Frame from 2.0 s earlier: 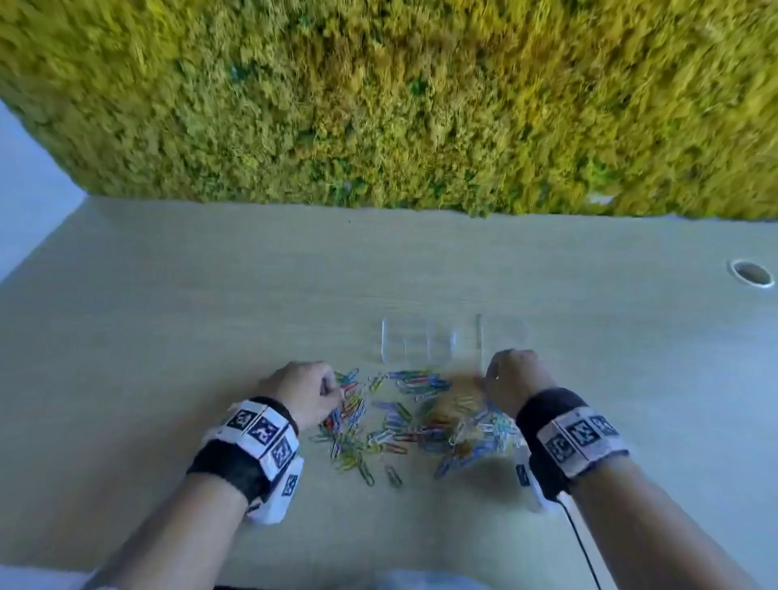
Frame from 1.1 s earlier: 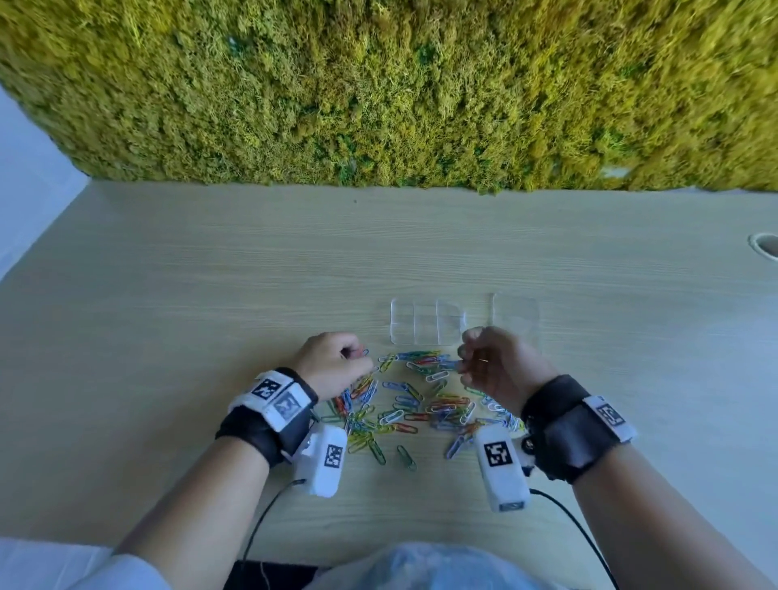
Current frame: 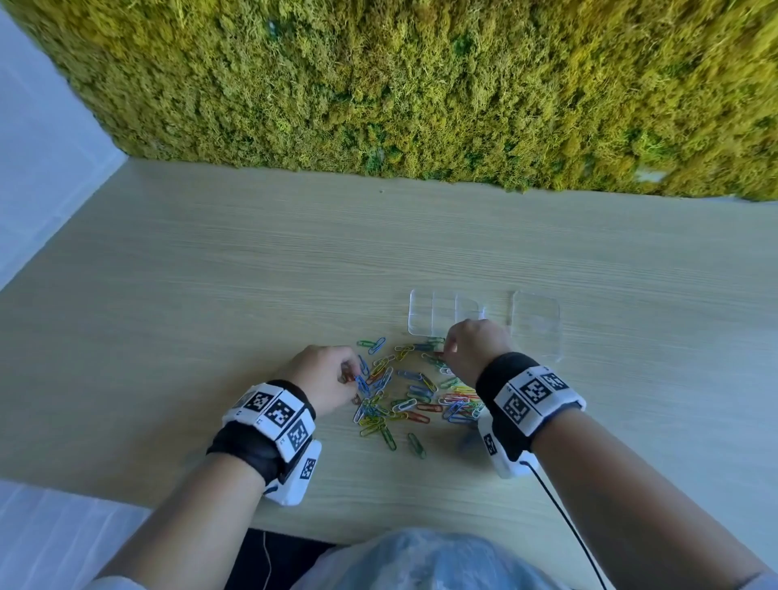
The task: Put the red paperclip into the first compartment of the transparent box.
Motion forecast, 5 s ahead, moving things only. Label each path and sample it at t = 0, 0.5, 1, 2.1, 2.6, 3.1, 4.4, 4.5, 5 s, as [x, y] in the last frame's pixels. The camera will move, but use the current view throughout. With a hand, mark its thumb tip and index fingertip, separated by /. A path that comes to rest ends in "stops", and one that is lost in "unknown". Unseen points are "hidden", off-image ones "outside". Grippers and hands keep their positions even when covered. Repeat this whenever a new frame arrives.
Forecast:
red paperclips: hidden [455, 343] hidden hidden hidden [419, 321] stops
left hand: [356, 380]/[359, 377] [358, 388]/[360, 382] [357, 387]/[357, 389] [395, 353]/[403, 352] [424, 308]/[435, 308] [373, 328]/[381, 328] [312, 359]/[330, 356] [313, 367]/[326, 369] [332, 392]/[333, 392]
right hand: [454, 342]/[451, 351] [459, 348]/[452, 343] [418, 403]/[419, 407] [450, 378]/[438, 382] [478, 378]/[452, 381] [428, 303]/[419, 304] [429, 352]/[418, 351] [426, 350]/[427, 346] [373, 356]/[367, 360]

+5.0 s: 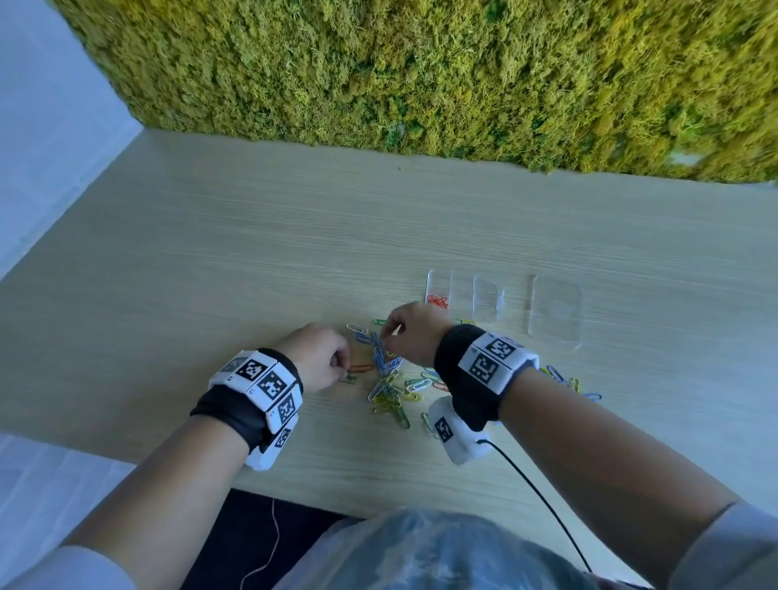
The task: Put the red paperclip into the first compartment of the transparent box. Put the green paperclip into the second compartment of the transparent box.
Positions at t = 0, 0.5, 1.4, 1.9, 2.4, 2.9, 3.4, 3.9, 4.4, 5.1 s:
green paperclips: [349, 378] [346, 351] hidden hidden hidden hidden hidden hidden hidden hidden
left hand: [347, 369]/[348, 369] [337, 359]/[338, 352] [345, 375]/[344, 378] [342, 366]/[339, 369] [345, 362]/[345, 350] [397, 384]/[377, 378] [389, 381]/[377, 372] [385, 391]/[378, 392] [389, 360]/[391, 355] [452, 296]/[468, 297]
right hand: [389, 335]/[383, 339] [382, 314]/[386, 320] [415, 358]/[415, 368] [418, 365]/[423, 369] [418, 369]/[431, 375] [472, 348]/[478, 338] [448, 363]/[456, 357] [442, 361]/[447, 361] [480, 290]/[474, 299] [507, 311]/[494, 303]

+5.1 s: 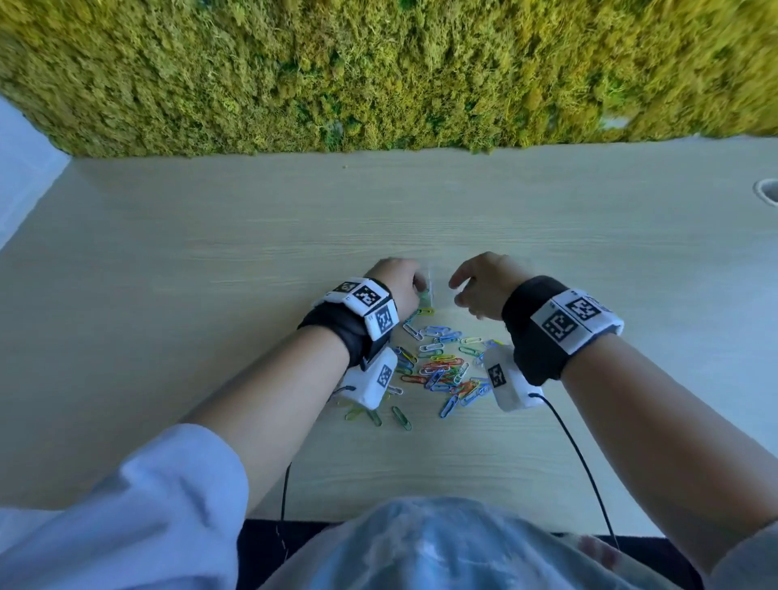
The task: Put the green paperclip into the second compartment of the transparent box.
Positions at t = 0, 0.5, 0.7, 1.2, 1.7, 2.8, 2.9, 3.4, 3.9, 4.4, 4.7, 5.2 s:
blue paperclips: hidden hidden hidden hidden hidden hidden hidden [457, 310] [450, 333] hidden hidden hidden
left hand: [406, 287]/[422, 286] [414, 282]/[434, 287] [398, 284]/[408, 290] [390, 318]/[401, 322] [395, 320]/[394, 323] [387, 331]/[383, 327] [384, 333]/[378, 329] [382, 343]/[394, 336] [388, 339]/[373, 340] [392, 355]/[393, 351] [388, 352]/[391, 345] [381, 353]/[384, 358]
right hand: [461, 293]/[449, 288] [468, 314]/[459, 304] [470, 320]/[457, 321] [448, 318]/[453, 326] [446, 328]/[449, 331] [452, 337]/[450, 339] [448, 340]/[449, 338] [460, 323]/[462, 318] [454, 345]/[451, 337] [454, 342]/[458, 344] [457, 326]/[462, 331] [452, 330]/[446, 332]

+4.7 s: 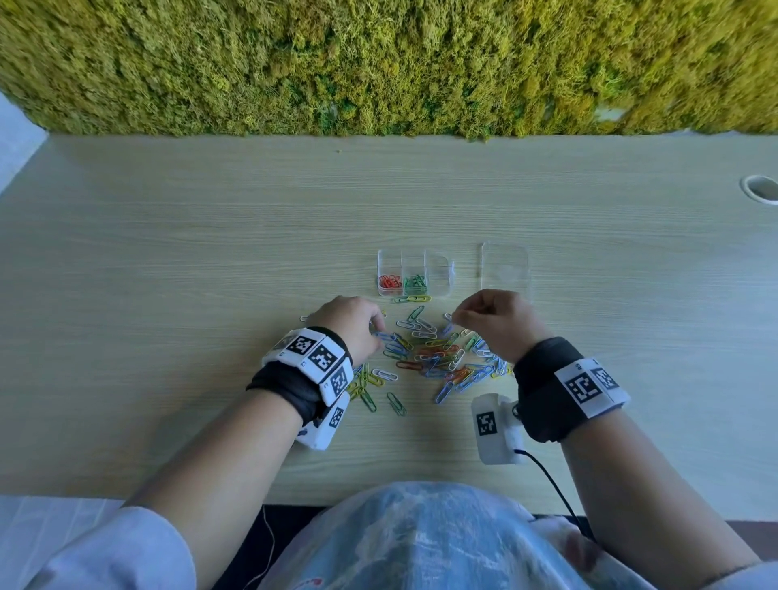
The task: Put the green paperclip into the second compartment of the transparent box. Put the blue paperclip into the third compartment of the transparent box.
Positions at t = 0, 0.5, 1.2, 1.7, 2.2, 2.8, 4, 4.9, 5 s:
blue paperclips: hidden hidden [494, 309] hidden hidden hidden [440, 282] stops
left hand: [383, 338]/[386, 331] [375, 340]/[379, 344] [387, 352]/[381, 349] [406, 338]/[405, 328] [436, 358]/[433, 351] [404, 320]/[404, 324] [414, 284]/[427, 291] [433, 268]/[443, 276] [423, 275]/[425, 283]
right hand: [453, 313]/[457, 318] [447, 317]/[441, 320] [494, 305]/[485, 300] [444, 375]/[433, 375] [437, 393]/[436, 391] [438, 354]/[441, 363] [456, 252]/[424, 254] [490, 300]/[470, 301] [484, 298]/[459, 303]

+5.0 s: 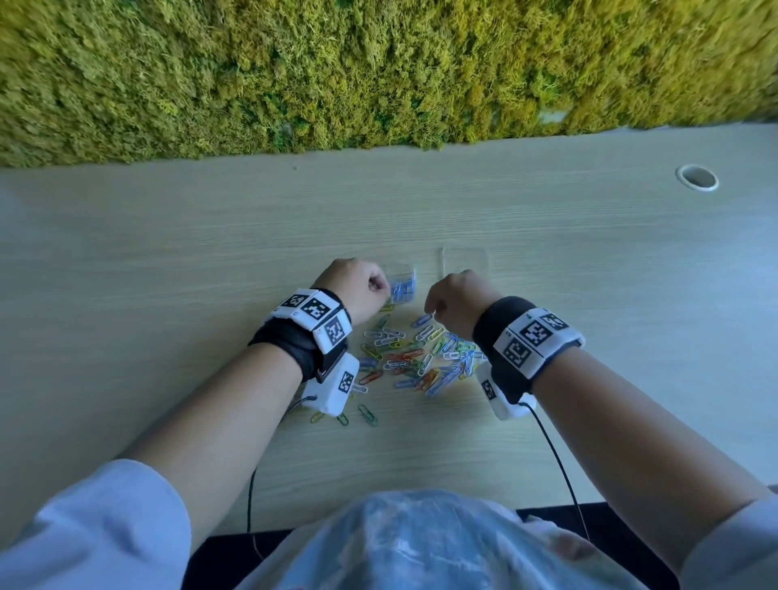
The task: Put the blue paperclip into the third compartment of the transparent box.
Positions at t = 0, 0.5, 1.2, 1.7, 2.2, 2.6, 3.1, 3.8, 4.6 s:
left hand: [384, 284]/[387, 292] [295, 345]/[300, 352] [282, 342]/[285, 342] [282, 330]/[285, 330] [282, 328]/[288, 330] [303, 344]/[305, 344] [300, 349]/[298, 351] [302, 340]/[308, 324] [375, 291]/[390, 280]
right hand: [446, 302]/[424, 308] [426, 313]/[412, 324] [329, 300]/[326, 305] [329, 315]/[331, 323] [320, 303]/[323, 294] [336, 328]/[335, 330] [372, 352]/[371, 352] [400, 337]/[398, 323] [413, 261]/[398, 259]

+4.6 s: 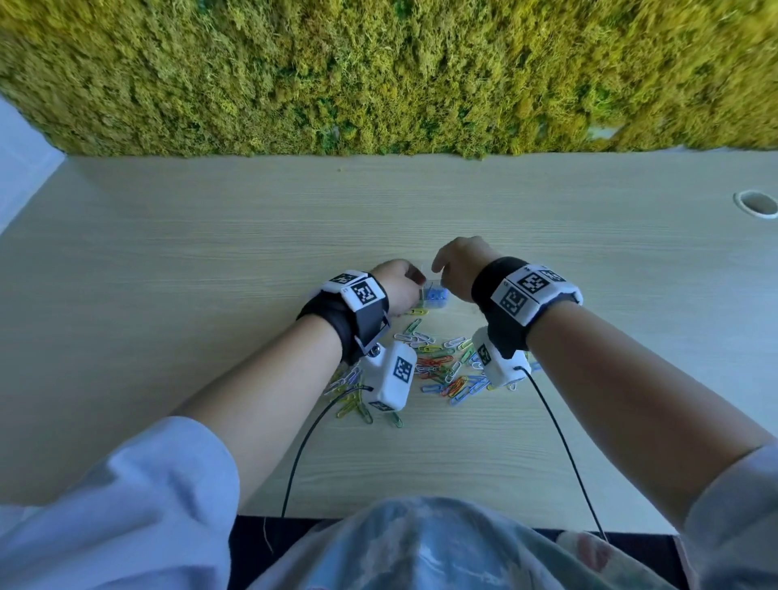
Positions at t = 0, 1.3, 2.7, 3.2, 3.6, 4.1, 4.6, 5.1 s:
left hand: [410, 294]/[424, 285] [457, 334]/[451, 337] [487, 325]/[489, 331] [477, 315]/[482, 310] [466, 328]/[495, 326] [492, 336]/[492, 337] [484, 345]/[475, 348] [430, 301]/[437, 302]
right hand: [449, 268]/[434, 265] [498, 342]/[498, 340] [548, 355]/[536, 341] [510, 353]/[507, 355] [516, 359]/[526, 357] [544, 338]/[545, 324] [508, 351]/[505, 351] [469, 293]/[467, 302]

